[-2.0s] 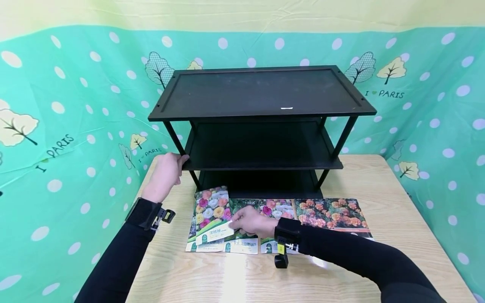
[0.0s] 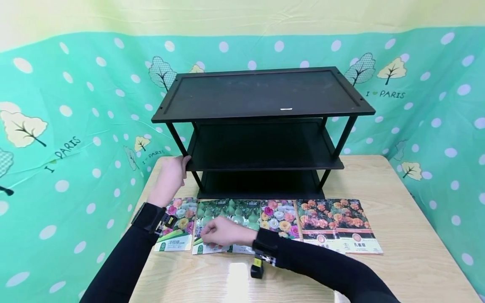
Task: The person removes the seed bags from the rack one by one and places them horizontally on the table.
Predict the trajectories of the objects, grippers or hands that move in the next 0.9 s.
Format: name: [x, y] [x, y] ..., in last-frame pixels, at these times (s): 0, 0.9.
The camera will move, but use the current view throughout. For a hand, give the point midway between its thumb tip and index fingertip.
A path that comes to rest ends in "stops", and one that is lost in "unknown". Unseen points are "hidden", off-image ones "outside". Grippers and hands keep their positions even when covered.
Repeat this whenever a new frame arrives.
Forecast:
right hand: [201, 242] [278, 220]

